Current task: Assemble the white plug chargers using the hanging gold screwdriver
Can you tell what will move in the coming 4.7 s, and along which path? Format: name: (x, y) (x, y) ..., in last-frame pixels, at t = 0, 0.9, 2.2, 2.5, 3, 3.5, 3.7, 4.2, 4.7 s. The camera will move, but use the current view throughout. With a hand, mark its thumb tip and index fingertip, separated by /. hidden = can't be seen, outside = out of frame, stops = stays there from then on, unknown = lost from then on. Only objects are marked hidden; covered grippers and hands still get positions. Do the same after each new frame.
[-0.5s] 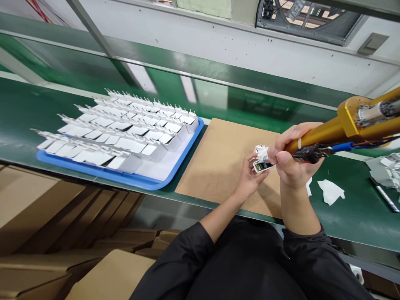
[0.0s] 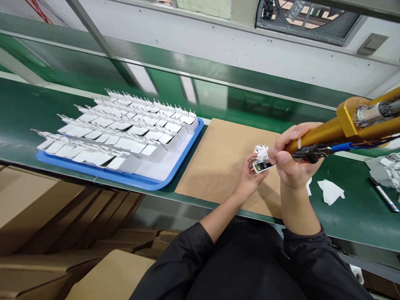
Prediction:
gold hanging screwdriver: (354, 119) (354, 120) (366, 125) (347, 97) (357, 96) stops
white plug charger: (262, 163) (262, 163) (248, 165) (250, 170) (253, 169) (257, 174) stops
left hand: (272, 170)/(258, 156) (271, 170)/(257, 157) (250, 175)/(247, 160) (252, 180)/(251, 164) (254, 178)/(256, 165) (258, 181)/(258, 170) (257, 180)/(255, 168) (257, 181)/(256, 169) (258, 180)/(258, 173)
right hand: (274, 154)/(287, 139) (276, 155)/(286, 140) (299, 172)/(296, 140) (301, 129)/(303, 113) (305, 129)/(332, 107) (261, 179)/(258, 167) stops

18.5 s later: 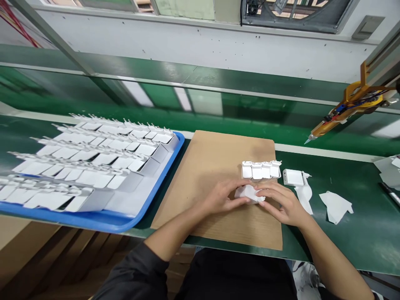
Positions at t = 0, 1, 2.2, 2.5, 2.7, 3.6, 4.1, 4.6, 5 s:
white plug charger: (249, 193) (250, 194) (252, 210) (253, 213) (257, 218) (259, 220) (258, 211) (255, 211) (255, 210)
left hand: (250, 202)/(253, 184) (246, 190)/(245, 184) (250, 226)/(258, 198) (252, 231)/(255, 200) (255, 240)/(257, 203) (256, 236)/(261, 203) (252, 230)/(249, 193) (258, 247)/(258, 189) (257, 245)/(258, 190)
right hand: (262, 201)/(255, 196) (253, 205)/(259, 185) (258, 223)/(274, 201) (256, 232)/(284, 198) (253, 245)/(270, 189) (251, 241)/(260, 201) (250, 225)/(261, 194) (246, 224)/(257, 193) (245, 224)/(257, 192)

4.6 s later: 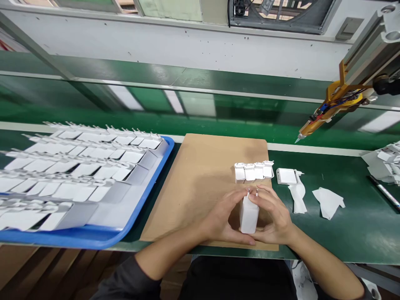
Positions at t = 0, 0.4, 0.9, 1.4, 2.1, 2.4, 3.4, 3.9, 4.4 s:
white plug charger: (249, 214) (248, 212) (246, 208) (241, 228) (54, 230) stops
left hand: (254, 251)/(250, 191) (253, 249)/(250, 192) (250, 237)/(251, 183) (246, 239)/(242, 202) (102, 216)/(91, 204) (107, 217)/(95, 203) (88, 220)/(86, 210) (90, 217)/(88, 207) (125, 214)/(113, 202)
right hand: (241, 228)/(249, 196) (239, 228)/(249, 195) (241, 222)/(249, 189) (248, 227)/(252, 190) (243, 222)/(240, 188) (242, 223)/(240, 189) (243, 215)/(239, 186) (242, 211)/(237, 187) (312, 159)/(328, 145)

